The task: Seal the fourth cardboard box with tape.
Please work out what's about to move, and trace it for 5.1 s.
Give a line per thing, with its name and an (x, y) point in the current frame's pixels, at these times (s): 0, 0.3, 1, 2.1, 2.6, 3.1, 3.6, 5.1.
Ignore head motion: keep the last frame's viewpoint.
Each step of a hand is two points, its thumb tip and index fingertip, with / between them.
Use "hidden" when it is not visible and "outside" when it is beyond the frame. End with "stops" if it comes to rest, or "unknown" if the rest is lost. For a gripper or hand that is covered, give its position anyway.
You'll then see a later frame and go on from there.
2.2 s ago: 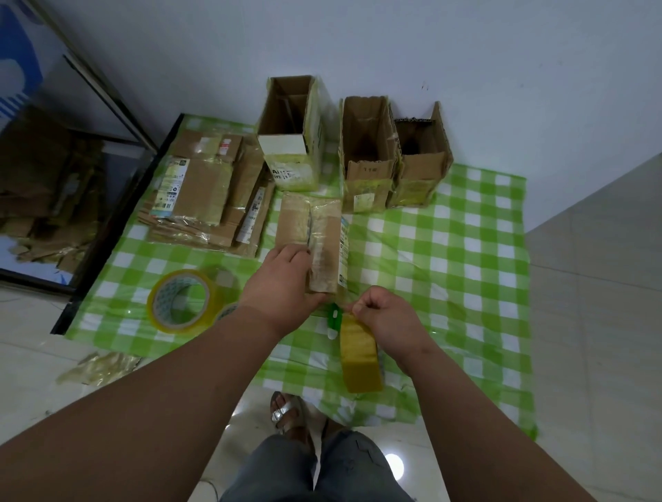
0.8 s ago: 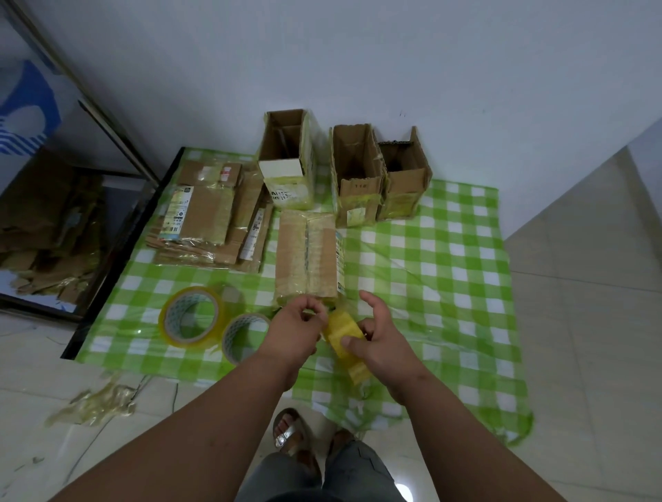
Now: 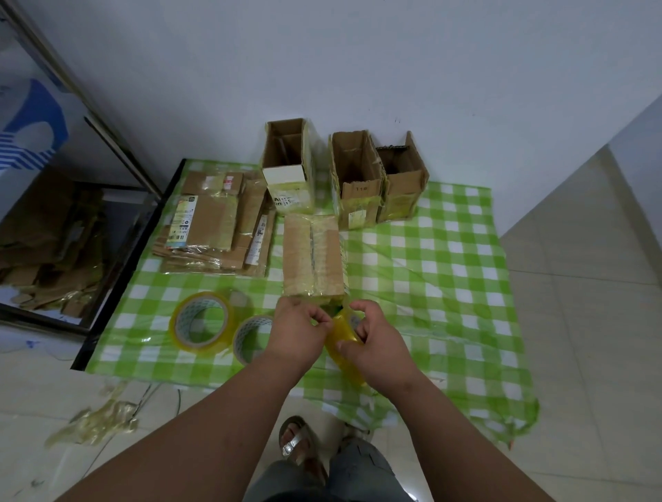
brown cardboard box with taped seam: (313, 257) (313, 257) (311, 262) (315, 269) (317, 260) (322, 243) (339, 234) (426, 182)
thick yellow packing tape roll: (349, 347) (358, 328) (354, 348) stops
left hand: (326, 321)/(328, 324) (315, 321)/(318, 313) (298, 302)/(299, 268) (292, 221)/(291, 221) (302, 214)/(285, 220) (312, 221)/(297, 211) (316, 224)/(312, 219) (358, 194)/(324, 184)
right hand: (337, 338)/(348, 300) (336, 341)/(341, 321) (322, 304)/(325, 272) (323, 220)/(322, 213) (326, 219)/(317, 211) (336, 206)/(331, 190) (364, 259)/(366, 221) (430, 213)/(439, 192)

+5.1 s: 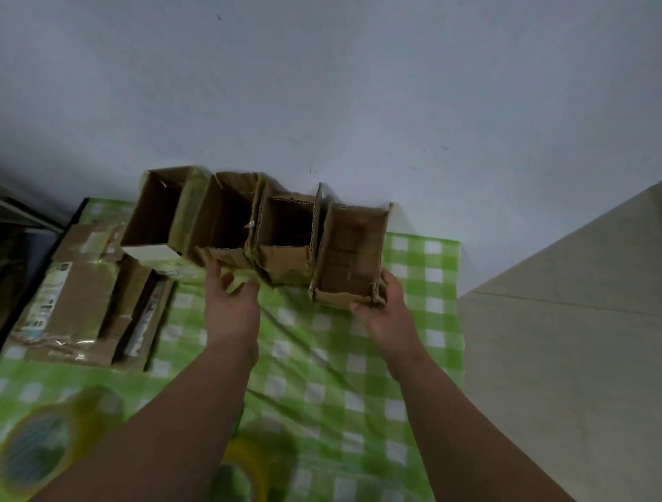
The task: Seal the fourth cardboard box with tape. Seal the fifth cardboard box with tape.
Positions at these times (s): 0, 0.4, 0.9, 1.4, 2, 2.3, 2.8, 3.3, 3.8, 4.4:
cardboard box with red sticker and printed label: (72, 290) (72, 290) (72, 290) (72, 290) (71, 290) (83, 287) (83, 284) (88, 286) (89, 284) (68, 281)
left hand: (251, 277)/(210, 260) (233, 281)/(201, 261) (142, 316)/(136, 289) (20, 355)/(23, 333) (28, 334)/(41, 309) (44, 332)/(50, 312) (33, 329)/(32, 319) (46, 326)/(42, 322) (43, 327)/(52, 319) (56, 341)/(59, 328)
right hand: (352, 302)/(371, 267) (341, 301)/(369, 278) (272, 352)/(291, 340) (124, 378)/(145, 357) (78, 353)/(82, 352) (73, 347)/(90, 333) (75, 335)/(95, 322) (62, 346)/(96, 317) (57, 345)/(95, 311) (83, 326)/(88, 303)

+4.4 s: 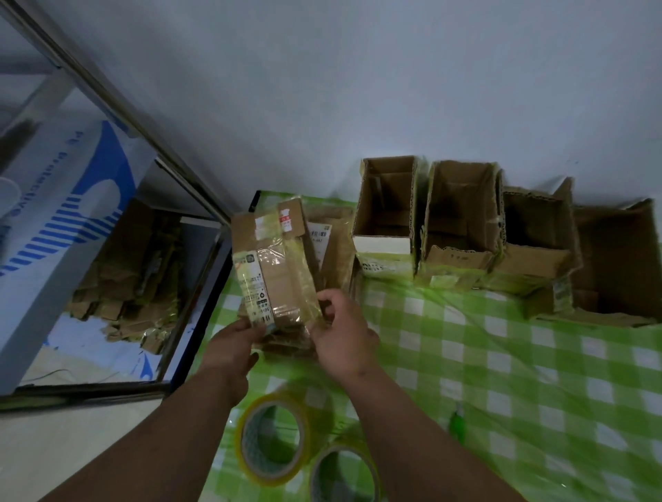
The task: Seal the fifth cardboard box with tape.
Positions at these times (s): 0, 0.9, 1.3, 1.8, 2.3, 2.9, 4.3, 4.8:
cardboard box with red sticker and printed label: (275, 271) (258, 263) (247, 267) (225, 292) (209, 303) (211, 263) (401, 366) (406, 375)
flattened cardboard with white shipping label: (329, 264) (329, 264) (329, 264) (299, 281) (311, 274) (298, 276) stops
left hand: (269, 329)/(265, 317) (234, 312)/(241, 300) (196, 254)/(194, 248) (157, 294)/(168, 274) (133, 303)/(158, 270) (60, 283)/(91, 256) (375, 383)/(355, 346) (370, 364)/(371, 330)
right hand: (308, 318)/(312, 295) (328, 288)/(318, 287) (301, 298)/(294, 298) (260, 285)/(263, 282) (305, 350)/(298, 302) (284, 290)/(285, 282) (440, 379)/(458, 346) (442, 397)/(448, 361)

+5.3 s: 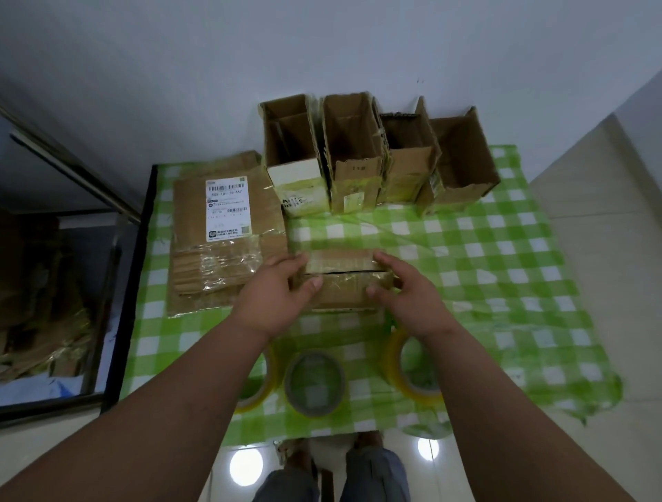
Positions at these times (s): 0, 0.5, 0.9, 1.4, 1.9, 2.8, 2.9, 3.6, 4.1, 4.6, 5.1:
cardboard box with red sticker and printed label: (341, 279) (338, 280) (335, 277) (339, 267) (346, 264) (348, 270) (349, 275) (340, 288) stops
thick yellow packing tape roll: (419, 366) (419, 366) (419, 366) (419, 366) (419, 366) (419, 344) (413, 343) (348, 359) (350, 377) (395, 274) (359, 275)
left hand: (318, 278)/(305, 251) (322, 276)/(307, 257) (302, 278)/(318, 265) (310, 268)/(319, 261) (343, 294)/(339, 253) (318, 316)/(320, 270) (322, 317)/(322, 270) (328, 367)/(338, 352) (320, 362)/(324, 361) (363, 256)/(369, 276) (308, 236)/(312, 245)
right hand: (365, 287)/(371, 251) (371, 278)/(368, 249) (376, 270)/(368, 249) (375, 264)/(372, 252) (397, 290)/(408, 279) (411, 336)/(415, 349) (406, 344)/(406, 348) (340, 367)/(339, 367) (337, 388)/(337, 372) (381, 298)/(386, 266) (350, 315)/(366, 298)

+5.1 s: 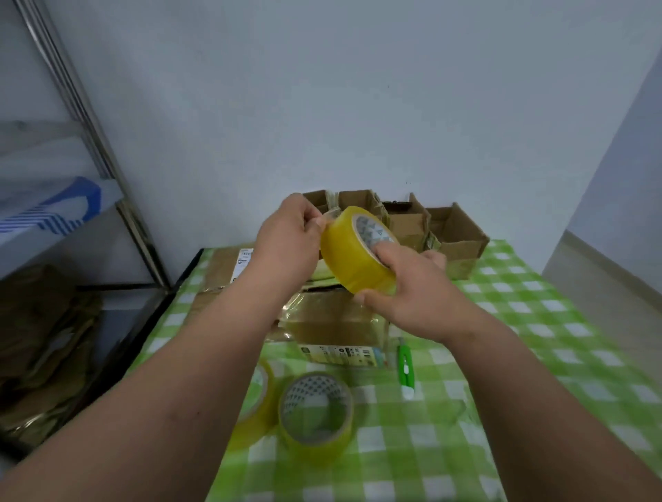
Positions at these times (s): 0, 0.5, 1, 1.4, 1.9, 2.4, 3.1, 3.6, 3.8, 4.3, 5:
cardboard box with red sticker and printed label: (337, 326) (337, 326) (337, 326) (337, 326) (337, 326) (352, 317) (352, 339) (355, 340) (355, 340) (357, 338) (364, 336)
thick yellow packing tape roll: (359, 250) (370, 285) (445, 303) (461, 327) (462, 341) (468, 342) (462, 341) (461, 351) (460, 352) (453, 352) (455, 349)
left hand: (317, 212)/(319, 220) (265, 259)/(271, 264) (288, 254)/(292, 256) (284, 273)/(289, 268) (290, 302)/(295, 299) (296, 268)/(297, 269) (298, 295)/(292, 296) (300, 296)/(300, 290) (302, 305)/(293, 301) (319, 300)/(311, 326) (386, 341)/(371, 288)
right hand: (351, 287)/(365, 267) (348, 303)/(378, 294) (423, 273)/(430, 280) (429, 286)/(442, 301) (418, 298)/(439, 314) (423, 302)/(442, 316) (417, 303)/(435, 317) (421, 319)/(446, 327) (418, 320)/(445, 329) (408, 317)/(435, 329) (435, 310)/(445, 322)

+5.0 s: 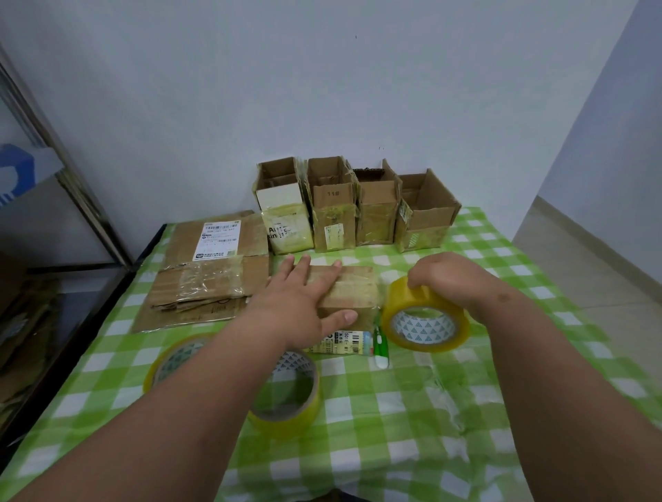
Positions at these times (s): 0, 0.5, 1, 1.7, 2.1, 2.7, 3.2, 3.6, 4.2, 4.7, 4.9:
cardboard box with red sticker and printed label: (333, 307) (335, 308) (330, 310) (327, 311) (338, 311) (331, 295) (331, 293) (331, 285) (323, 282) stops
thick yellow packing tape roll: (424, 316) (418, 318) (396, 356) (400, 390) (408, 397) (369, 386) (361, 383) (355, 373) (356, 382) stops
left hand: (353, 311)/(339, 258) (343, 308)/(315, 255) (321, 296)/(329, 257) (350, 320)/(352, 286) (350, 361)/(354, 290) (320, 315)/(354, 286) (315, 302)/(347, 280) (338, 301)/(344, 277) (318, 286)/(328, 265) (294, 298)/(291, 319) (322, 309)/(313, 334)
right hand: (404, 278)/(413, 290) (419, 303)/(423, 304) (389, 339)/(386, 343) (412, 377)/(393, 366) (408, 366)/(403, 369) (378, 367)/(362, 355) (374, 379)/(363, 356) (376, 392)/(357, 367) (371, 380)/(353, 369) (371, 382)/(358, 372) (372, 390)/(356, 375)

